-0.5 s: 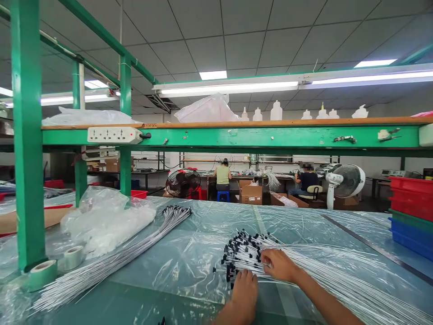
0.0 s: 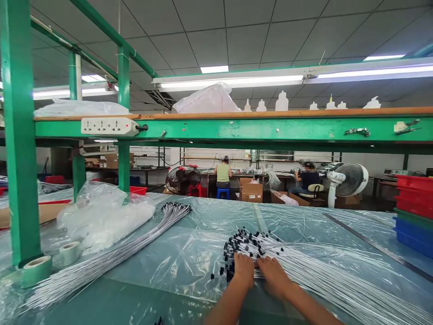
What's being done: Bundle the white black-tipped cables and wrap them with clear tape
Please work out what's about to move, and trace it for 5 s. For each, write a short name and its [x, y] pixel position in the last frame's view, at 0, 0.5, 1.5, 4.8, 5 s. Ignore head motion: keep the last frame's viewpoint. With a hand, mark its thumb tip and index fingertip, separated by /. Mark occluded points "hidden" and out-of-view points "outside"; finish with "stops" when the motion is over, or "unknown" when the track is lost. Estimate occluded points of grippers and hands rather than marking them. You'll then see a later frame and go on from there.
bunch of white black-tipped cables: [277, 271] [282, 272] [295, 214] [262, 199] [271, 210]
left hand: [251, 284]/[250, 260] [252, 276]/[251, 266] [258, 200]/[258, 200] [211, 158]/[213, 163] [217, 159]/[219, 165]
right hand: [270, 282]/[258, 268] [284, 287]/[266, 257] [311, 229]/[301, 227] unknown

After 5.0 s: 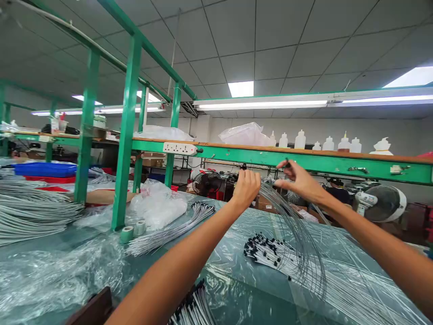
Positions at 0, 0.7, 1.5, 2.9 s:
bunch of white black-tipped cables: [288, 213] [281, 185] [275, 209] [307, 206]
left hand: [254, 178]/[254, 181] [264, 154]/[276, 136] unknown
right hand: [277, 180]/[280, 168] [265, 152]/[260, 150] [262, 155]/[268, 166] [273, 60]/[274, 79]

